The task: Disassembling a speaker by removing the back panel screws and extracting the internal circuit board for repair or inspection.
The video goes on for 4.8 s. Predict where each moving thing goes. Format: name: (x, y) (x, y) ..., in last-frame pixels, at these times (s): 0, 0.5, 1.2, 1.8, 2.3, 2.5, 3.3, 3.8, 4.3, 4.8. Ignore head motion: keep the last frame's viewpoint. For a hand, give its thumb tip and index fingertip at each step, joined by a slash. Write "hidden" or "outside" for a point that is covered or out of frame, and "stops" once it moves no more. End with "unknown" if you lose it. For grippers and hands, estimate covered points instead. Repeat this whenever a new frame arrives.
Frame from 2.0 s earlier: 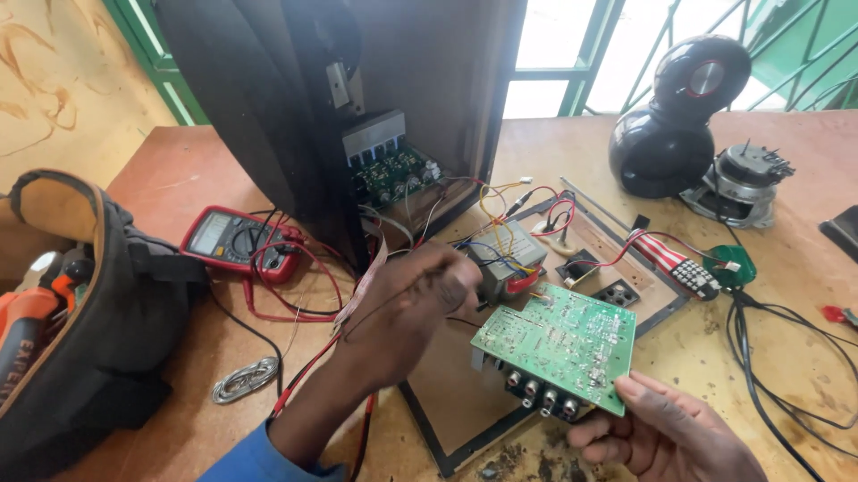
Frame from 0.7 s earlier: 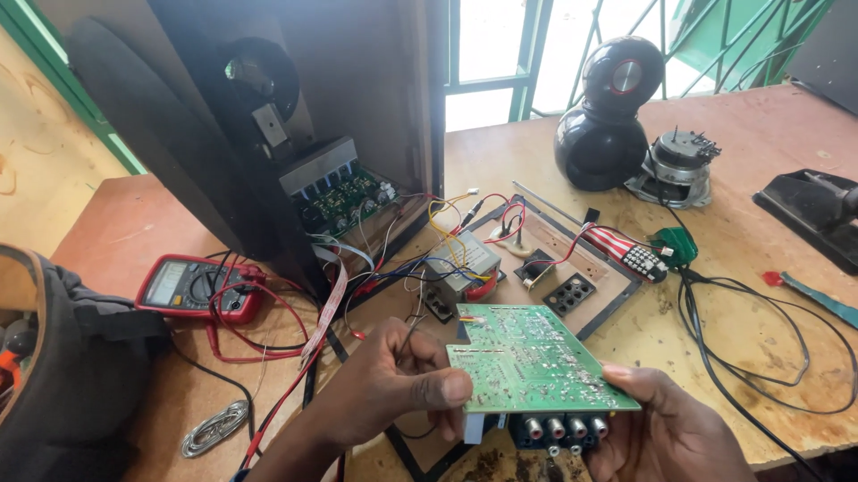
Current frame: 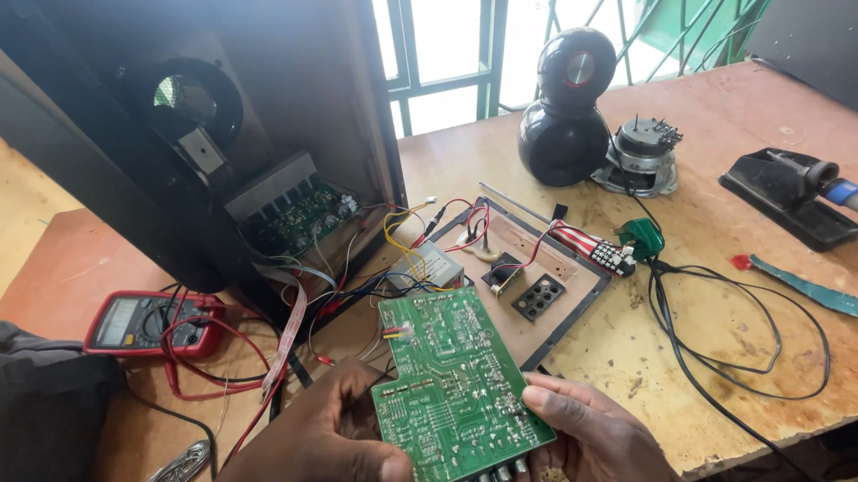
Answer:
green circuit board: (453, 383) (501, 253) (555, 263) (520, 250) (464, 350) (447, 364) (397, 398) (405, 400) (414, 397) (424, 395)
left hand: (414, 458)/(456, 400) (525, 345)/(485, 360) (533, 332)/(518, 293) (504, 320)/(451, 353) (413, 442)/(444, 401) (388, 457)/(426, 407) (353, 461)/outside (341, 454)/(396, 448) (343, 446)/(400, 448) (354, 433)/(401, 443)
right hand: (539, 390)/(520, 379) (566, 270)/(548, 283) (585, 280)/(568, 282) (596, 288)/(578, 281) (562, 397)/(533, 392) (548, 404)/(520, 401) (476, 401)/(457, 415) (475, 394)/(470, 417) (479, 393)/(488, 425) (487, 390)/(495, 427)

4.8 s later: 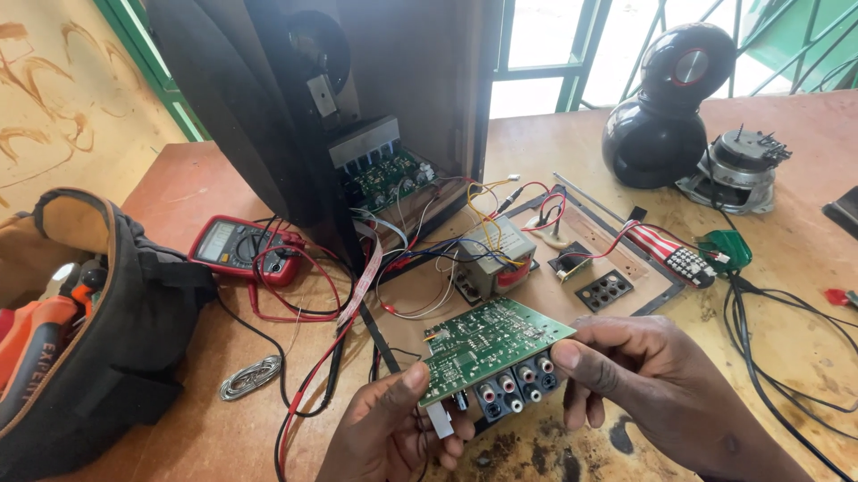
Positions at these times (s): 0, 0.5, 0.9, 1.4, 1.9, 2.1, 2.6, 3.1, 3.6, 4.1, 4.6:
green circuit board: (491, 348) (498, 340) (492, 344) (489, 335) (482, 329) (482, 319) (568, 150) (602, 52) (610, 86) (588, 117) (576, 121)
speaker back panel: (517, 295) (517, 295) (517, 295) (513, 296) (511, 296) (513, 296) (536, 270) (522, 222) (534, 217) stops
left hand: (422, 369)/(458, 389) (434, 361)/(449, 386) (439, 397)/(467, 378) (454, 401)/(473, 373) (454, 403)/(463, 359) (456, 394)/(468, 351) (497, 199)/(510, 233) (562, 59)/(560, 96) (563, 111)/(548, 119) (567, 143)/(536, 127) (546, 148)/(514, 126)
right hand: (557, 351)/(558, 389) (581, 349)/(574, 389) (673, 333)/(657, 278) (642, 332)/(625, 285) (634, 333)/(619, 308) (641, 342)/(624, 306) (680, 246)/(667, 227) (696, 119)/(677, 118) (709, 130)/(710, 114) (706, 126)/(702, 118) (705, 131)/(698, 124)

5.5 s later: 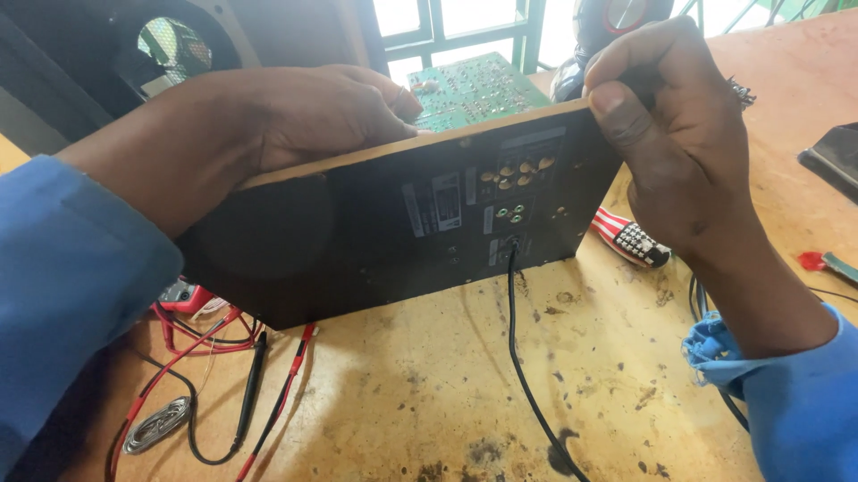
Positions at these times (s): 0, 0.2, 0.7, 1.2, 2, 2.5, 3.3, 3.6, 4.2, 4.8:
green circuit board: (472, 96) (480, 87) (477, 80) (482, 84) (492, 95) (490, 97) (493, 102) (486, 98) (474, 98) (473, 101)
left hand: (415, 147)/(427, 136) (422, 148)/(420, 112) (413, 140)/(411, 156) (434, 130)/(410, 160) (434, 129)/(393, 157) (437, 135)/(416, 166) (438, 135)/(420, 165) (455, 84)/(440, 121) (447, 179)/(462, 172) (452, 177)/(448, 185)
right hand: (602, 88)/(599, 76) (599, 90)/(597, 77) (597, 83)/(582, 95) (598, 95)/(601, 89) (613, 108)/(623, 124) (607, 104)/(548, 122) (628, 89)/(556, 121) (631, 88)/(564, 117) (625, 77)/(558, 108) (604, 82)/(628, 156)

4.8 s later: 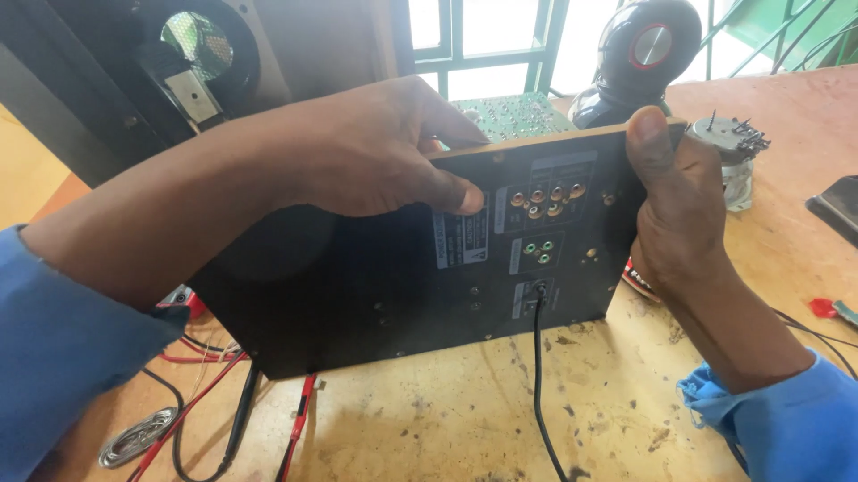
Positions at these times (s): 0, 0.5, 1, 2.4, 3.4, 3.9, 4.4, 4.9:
green circuit board: (512, 120) (517, 124) (525, 121) (538, 129) (530, 133) (526, 138) (524, 134) (509, 106)
speaker back panel: (432, 257) (433, 261) (435, 264) (426, 275) (436, 278) (436, 281) (437, 282) (443, 300)
left hand: (485, 196)/(476, 204) (489, 203)/(495, 206) (495, 207)/(506, 200) (494, 159)/(446, 184) (506, 184)/(465, 159) (504, 185)/(470, 179) (498, 175)/(453, 150) (478, 138)/(440, 121)
right hand: (644, 113)/(659, 189) (650, 116)/(614, 171) (662, 123)/(609, 144) (682, 143)/(626, 178) (694, 150)/(622, 174) (697, 155)/(604, 146) (692, 153)/(595, 115) (700, 178)/(633, 214)

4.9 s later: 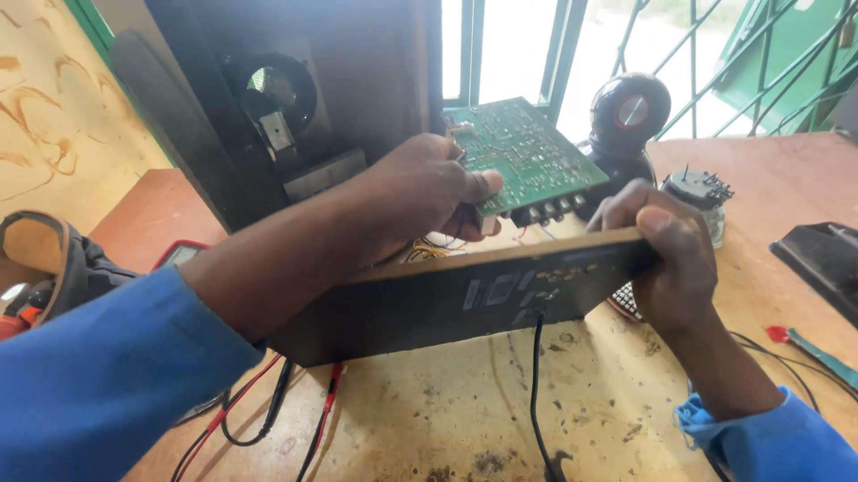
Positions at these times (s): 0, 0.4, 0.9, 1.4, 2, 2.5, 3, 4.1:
green circuit board: (520, 158) (564, 218) (567, 323) (504, 331) (481, 337) (456, 341) (496, 426) (502, 462)
speaker back panel: (463, 301) (491, 343) (483, 442) (456, 434) (417, 417) stops
left hand: (499, 179)/(468, 165) (510, 237)/(492, 214) (505, 373)/(499, 352) (459, 378)/(455, 334) (437, 401)/(435, 365) (483, 444)/(458, 387) outside outside/(455, 432)
right hand: (650, 215)/(608, 239) (677, 305)/(635, 308) outside/(628, 396) (576, 391)/(586, 391) (552, 402)/(551, 404) (545, 345)/(542, 329) (523, 345)/(512, 349) (465, 388)/(481, 347)

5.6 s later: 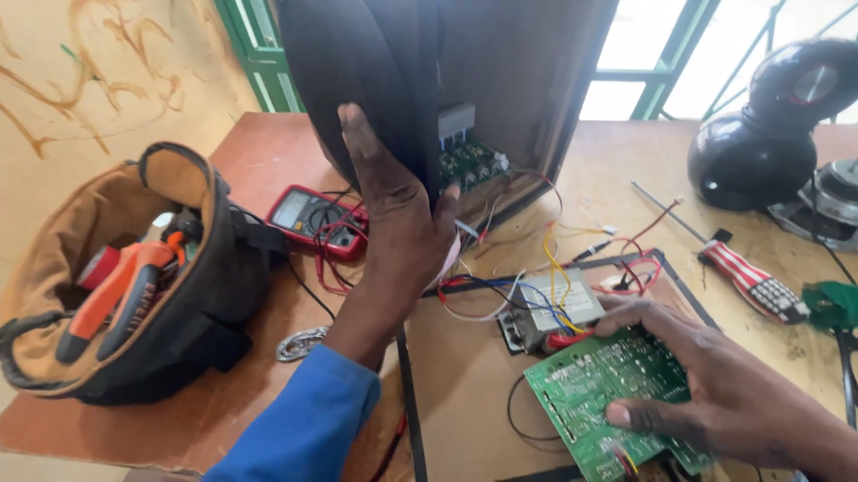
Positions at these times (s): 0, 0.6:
large black speaker cabinet: (442, 104) (450, 83)
left hand: (450, 185)/(357, 121) (489, 429)/(513, 334)

